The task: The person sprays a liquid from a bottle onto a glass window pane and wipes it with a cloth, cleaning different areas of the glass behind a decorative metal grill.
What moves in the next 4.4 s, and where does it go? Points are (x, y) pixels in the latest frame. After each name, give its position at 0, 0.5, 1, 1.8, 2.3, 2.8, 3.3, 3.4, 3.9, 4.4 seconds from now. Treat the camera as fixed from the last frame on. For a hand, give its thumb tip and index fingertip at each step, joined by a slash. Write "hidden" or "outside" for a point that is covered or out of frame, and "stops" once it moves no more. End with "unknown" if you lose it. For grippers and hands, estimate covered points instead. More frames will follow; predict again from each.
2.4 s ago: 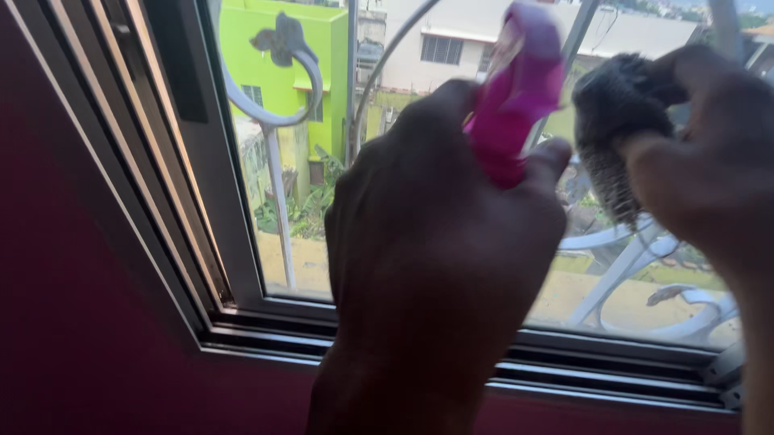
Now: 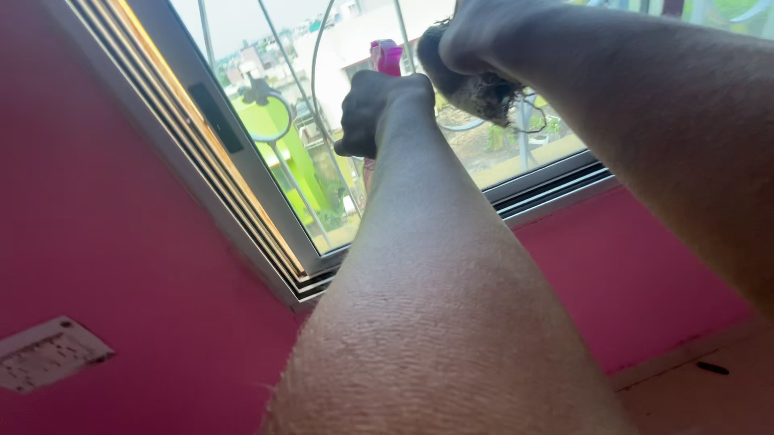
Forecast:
spray bottle with pink trigger: (386, 66) (376, 75) (359, 79) (364, 138) (360, 118) (372, 176) (435, 134) (440, 154) (413, 168) (355, 158)
gray cleaning cloth: hidden hidden (454, 92) (462, 115) (462, 88) (469, 99) (481, 115) (491, 128) (474, 119) (539, 32)
left hand: (418, 81)/(390, 90) (402, 95)/(376, 105) (385, 104)/(356, 109) (389, 156)/(367, 157) (381, 138)/(362, 138) (366, 96)/(312, 65) (417, 65)/(364, 47) (423, 82)/(375, 79) (414, 129)/(407, 143) (376, 131)/(313, 104)

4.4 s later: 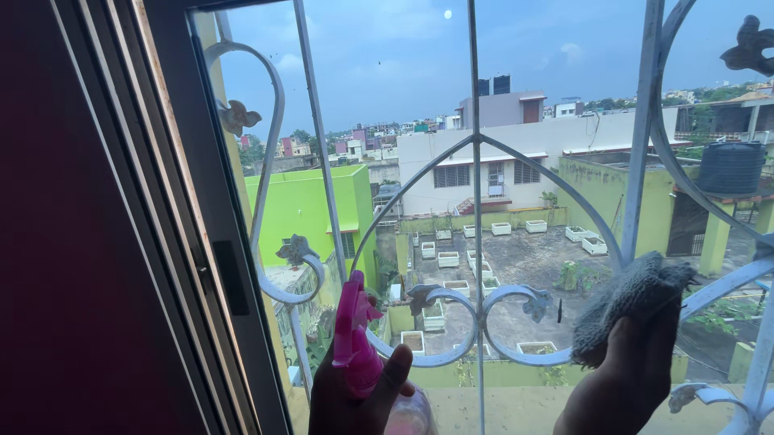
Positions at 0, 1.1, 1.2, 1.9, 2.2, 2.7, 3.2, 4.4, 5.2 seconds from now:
spray bottle with pink trigger: (365, 369) (323, 387) (322, 390) (288, 401) (283, 407) (268, 398) (251, 408) (236, 422) (238, 432)
gray cleaning cloth: (629, 302) (587, 225) (579, 223) (511, 239) (459, 252) (419, 271) (381, 302) (335, 348) (305, 263)
left hand: (400, 349)/(347, 280) (361, 368)/(328, 322) (362, 369)/(331, 329) (321, 383)/(300, 337) (319, 386)/(309, 350) (301, 384)/(303, 343) (280, 393)/(286, 339) (261, 421)/(277, 353) (274, 416)/(266, 365)
right hand: (628, 316)/(664, 283) (558, 255)/(588, 221) (550, 254)/(582, 221) (488, 268)/(514, 232) (443, 275)/(459, 240) (410, 295)/(416, 265) (372, 323)/(375, 304) (334, 363)/(335, 342) (298, 292)/(294, 260)

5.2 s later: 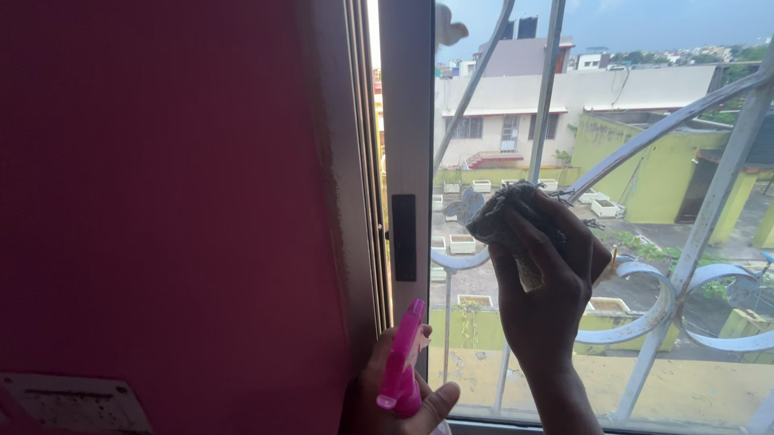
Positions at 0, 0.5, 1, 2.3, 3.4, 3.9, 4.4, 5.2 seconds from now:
spray bottle with pink trigger: (405, 389) (391, 414) outside outside outside outside outside (466, 430)
gray cleaning cloth: (510, 217) (483, 253) (485, 292) (484, 364) (472, 398) (510, 393) (521, 370) (558, 371)
left hand: (449, 378)/(417, 322) (420, 388)/(394, 336) (479, 418)/(440, 357) (472, 433)/(448, 389) outside/(434, 388) outside/(432, 396) (466, 426)/(433, 373) (492, 404)/(460, 352)
right hand: (490, 249)/(503, 214) (474, 284)/(470, 263) (475, 316)/(471, 305) (473, 377)/(467, 372) (465, 418)/(455, 406) (509, 421)/(517, 388) (496, 378)/(538, 352) (547, 367)/(587, 352)

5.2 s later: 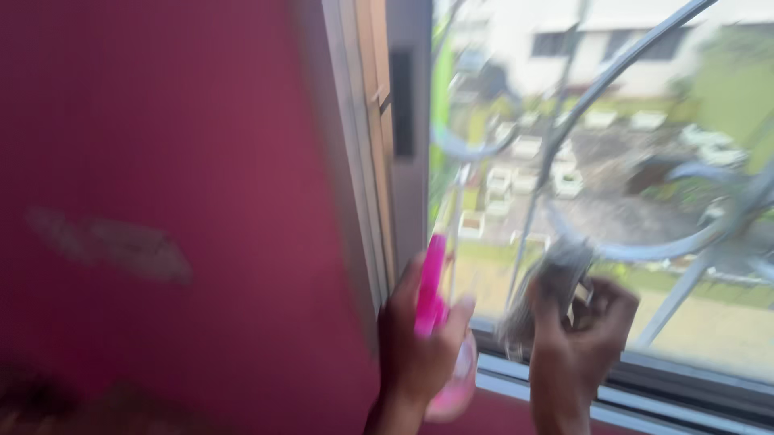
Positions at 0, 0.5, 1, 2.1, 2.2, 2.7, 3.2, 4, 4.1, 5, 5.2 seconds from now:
spray bottle with pink trigger: (438, 320) (444, 298) (427, 269) (493, 274) (487, 276) (512, 305) (494, 370) (532, 334) (556, 333) (568, 303) (586, 311)
gray cleaning cloth: (550, 288) (525, 248) (544, 244) (663, 245) (669, 245) (722, 239) (737, 265) (752, 296) (757, 280) (723, 241) (727, 243)
left hand: (467, 303)/(447, 254) (480, 300)/(463, 255) (462, 291)/(435, 243) (537, 293)/(516, 252) (537, 293)/(516, 256) (562, 301)/(536, 254) (548, 360)/(533, 301) (588, 336)/(566, 274) (611, 333)/(589, 275) (616, 321)/(593, 263) (633, 317)/(617, 260)
right hand: (538, 282)/(587, 274) (510, 272)/(532, 258) (531, 260)/(548, 243) (641, 261)/(682, 241) (649, 262)/(691, 240) (701, 255)/(751, 235) (710, 268)/(762, 245) (726, 289)/outside (730, 285)/outside (692, 253)/(732, 237) (697, 256)/(742, 238)

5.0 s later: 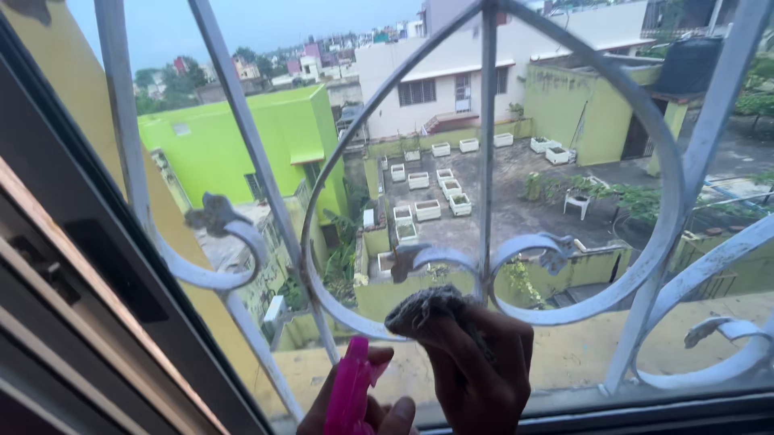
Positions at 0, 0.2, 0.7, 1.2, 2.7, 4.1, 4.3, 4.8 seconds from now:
spray bottle with pink trigger: (352, 399) (360, 407) (383, 408) (401, 376) (382, 362) (411, 308) (420, 305) (441, 306)
gray cleaning cloth: (432, 314) (436, 315) (467, 301) (503, 288) (593, 315) (527, 227) (544, 223) (602, 219)
left hand: (400, 403)/(372, 345) (405, 399)/(384, 340) (430, 393)/(412, 333) (445, 370)/(405, 301) (427, 381)/(394, 317) (456, 322)/(420, 252) (466, 314)/(429, 252) (486, 313)/(457, 257)
right hand: (419, 329)/(429, 313) (425, 330)/(437, 311) (450, 323)/(477, 301) (487, 305)/(518, 280) (580, 319)/(623, 304) (511, 263)/(537, 229) (526, 258)/(553, 227) (573, 255)/(621, 217)

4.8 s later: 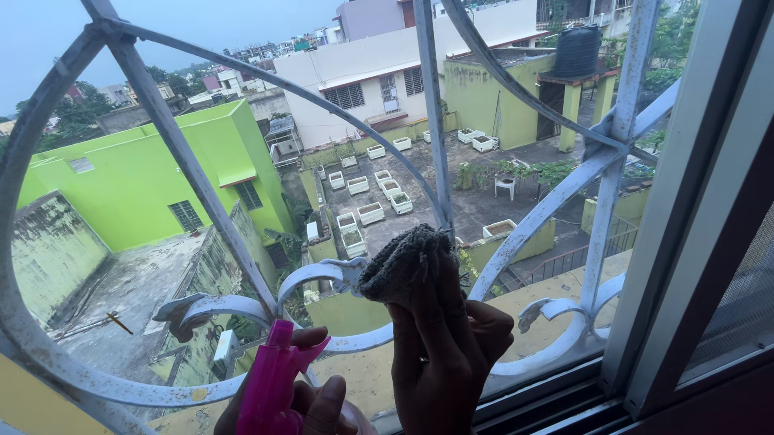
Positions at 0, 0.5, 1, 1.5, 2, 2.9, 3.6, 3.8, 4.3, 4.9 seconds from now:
spray bottle with pink trigger: (271, 389) (270, 419) outside (301, 412) (328, 416) (354, 434) outside outside (351, 431) outside
gray cleaning cloth: (406, 266) (461, 274) (514, 342) (429, 259) (452, 248) (510, 290) (531, 314) (554, 300) (503, 252) (498, 268)
left hand: (325, 382)/(290, 326) (321, 398)/(279, 329) outside/(326, 357) (363, 404)/(311, 328) (390, 393)/(340, 310) (414, 403)/(386, 330) (416, 413)/(387, 338) (418, 413)/(388, 341) (409, 402)/(373, 327) (415, 407)/(370, 320)
right hand: (391, 306)/(416, 265) (431, 311)/(476, 271) (487, 362)/(540, 322) (405, 291)/(439, 264) (430, 266)/(469, 251) (490, 290)/(533, 296) (517, 308)/(557, 310) (525, 301)/(582, 283) (462, 283)/(520, 252) (477, 278)/(522, 254)

